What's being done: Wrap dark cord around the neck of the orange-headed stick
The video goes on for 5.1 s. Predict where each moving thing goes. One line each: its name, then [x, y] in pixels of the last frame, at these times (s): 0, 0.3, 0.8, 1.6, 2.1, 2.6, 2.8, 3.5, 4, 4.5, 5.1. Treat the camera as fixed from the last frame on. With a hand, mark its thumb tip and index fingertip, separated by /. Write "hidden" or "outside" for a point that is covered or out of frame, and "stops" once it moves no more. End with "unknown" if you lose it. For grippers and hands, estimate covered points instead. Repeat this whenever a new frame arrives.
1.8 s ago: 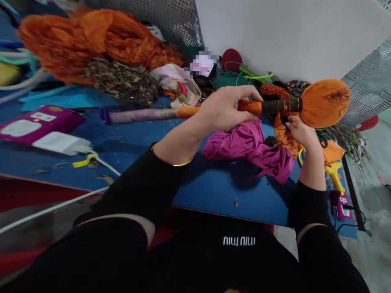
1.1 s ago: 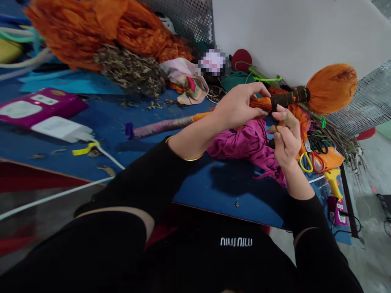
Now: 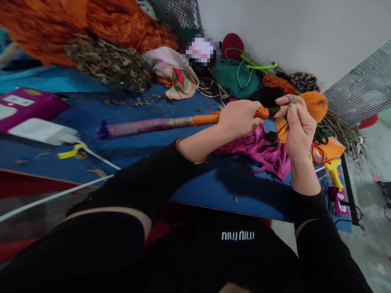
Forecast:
orange-headed wrapped stick: [229, 117] [228, 119] [226, 121] [221, 115] [212, 100] [238, 107] [238, 106] [245, 110] [247, 107] [257, 112] [256, 114]
dark cord: [275, 112] [273, 115] [276, 121] [280, 126] [275, 111] [283, 103] [284, 100] [283, 99] [286, 94] [294, 109] [291, 110]
left hand: [260, 119]/[259, 116] [258, 121]/[258, 120] [257, 125]/[257, 121] [258, 125]/[265, 122] [249, 111]/[258, 104] [260, 113]/[265, 106] [260, 112]/[265, 104] [265, 115]/[268, 108] [262, 108]/[265, 97] [272, 118]/[272, 107] [270, 99]/[263, 104]
right hand: [290, 107]/[273, 120] [286, 113]/[272, 126] [283, 105]/[267, 111] [279, 99]/[272, 110] [340, 93]/[332, 107] [275, 112]/[273, 111] [258, 117]/[262, 122] [292, 99]/[280, 119] [299, 99]/[283, 111] [285, 104]/[279, 103] [279, 109]/[276, 107]

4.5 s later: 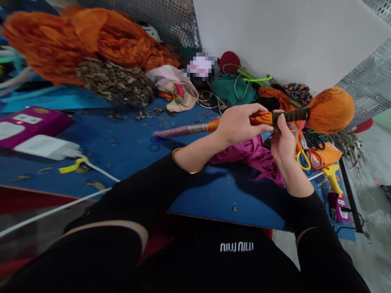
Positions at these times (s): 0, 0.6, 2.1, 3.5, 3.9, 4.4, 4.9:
left hand: [268, 126]/[268, 115] [265, 109]/[258, 113] [256, 111]/[265, 110] [266, 119]/[257, 121] [255, 117]/[254, 120] [249, 116]/[253, 122] [245, 121]/[253, 121]
right hand: [280, 113]/[274, 111] [274, 117]/[271, 115] [274, 119]/[268, 115] [272, 118]/[268, 113] stops

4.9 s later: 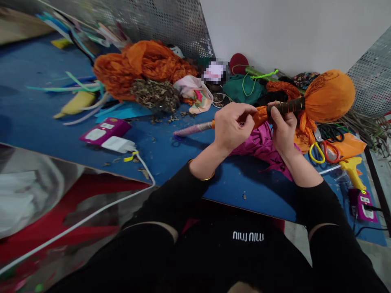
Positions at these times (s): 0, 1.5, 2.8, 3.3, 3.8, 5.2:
orange-headed wrapped stick: [260, 115] [259, 116] [252, 119] [253, 119] [252, 120] [247, 121]
dark cord: [285, 107] [285, 109] [278, 115] [278, 116] [277, 116] [274, 118]
left hand: [250, 115]/[257, 115] [252, 111]/[253, 111] [248, 117]/[257, 114] [250, 125]/[254, 114] [249, 123]/[258, 115] [243, 130]/[247, 127]
right hand: [272, 106]/[269, 105] [269, 109]/[268, 108] [261, 114]/[263, 111] [259, 115]/[262, 110] [259, 116]/[262, 112] [257, 119]/[261, 116]

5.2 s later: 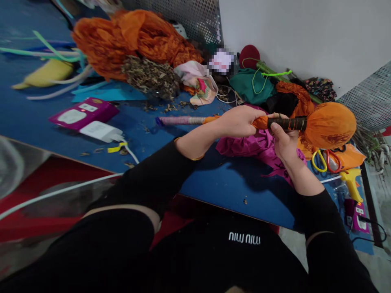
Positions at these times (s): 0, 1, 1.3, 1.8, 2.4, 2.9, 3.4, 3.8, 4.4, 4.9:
orange-headed wrapped stick: [257, 123] [254, 122] [255, 122] [254, 121] [249, 116] [235, 118] [228, 126] [223, 129] [221, 131] [220, 126]
dark cord: [286, 124] [284, 123] [285, 123] [285, 122] [285, 113] [278, 111] [277, 122] [277, 134] [276, 139] [276, 139]
left hand: [251, 131]/[255, 129] [261, 129]/[261, 127] [259, 128]/[266, 113] [262, 124]/[263, 113] [256, 119]/[257, 113] [255, 118]/[261, 108] [256, 126]/[259, 123] [259, 134]/[259, 130] [259, 138]/[256, 138] [258, 134]/[261, 133]
right hand: [269, 123]/[272, 120] [269, 121]/[272, 117] [270, 120]/[271, 116] [272, 118]/[271, 116] [278, 117]/[278, 123] [272, 125]/[264, 137] [272, 127]/[266, 141] [286, 118]/[278, 129] [282, 114]/[269, 119] [275, 115]/[267, 121]

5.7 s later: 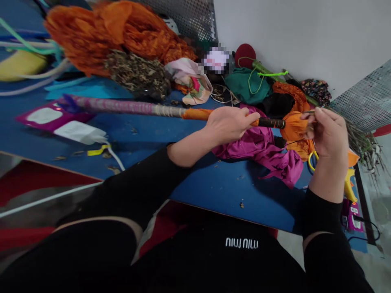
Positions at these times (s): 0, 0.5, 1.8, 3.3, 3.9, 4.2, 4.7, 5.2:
orange-headed wrapped stick: [208, 115] [231, 112] [217, 82] [252, 118] [235, 121] [230, 122] [224, 120] [224, 119]
dark cord: [270, 123] [274, 112] hidden [300, 112] [283, 122] [287, 128] [289, 133] [289, 134]
left hand: [249, 122]/[253, 119] [246, 116]/[255, 106] [247, 75]/[254, 60] [271, 118]/[274, 111] [268, 123]/[268, 119] [269, 128]/[269, 124] [270, 132]/[272, 126] [269, 131]/[277, 127]

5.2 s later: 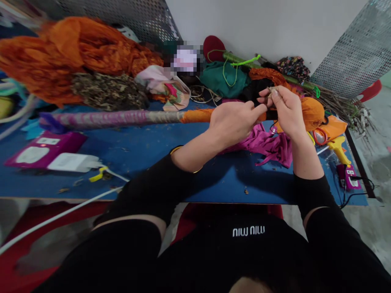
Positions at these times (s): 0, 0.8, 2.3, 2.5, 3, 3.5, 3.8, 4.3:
orange-headed wrapped stick: [206, 116] [210, 102] [222, 110] [205, 110] [206, 115] [204, 115] [204, 113] [203, 112]
dark cord: [272, 115] [275, 91] [265, 89] [254, 94] [258, 105] [266, 110] [271, 112] [272, 112]
left hand: [253, 117]/[262, 112] [243, 102]/[249, 91] [248, 102]/[250, 99] [249, 103]/[249, 100] [250, 111]/[251, 110] [251, 114]/[250, 112] [252, 116]/[256, 106] [251, 115]/[257, 110]
right hand: [267, 85]/[263, 103] [286, 101]/[284, 100] [264, 97]/[256, 114] [265, 96]/[261, 113] [269, 94]/[261, 110] [266, 85]/[257, 100] [268, 84]/[261, 98] [275, 81]/[268, 97]

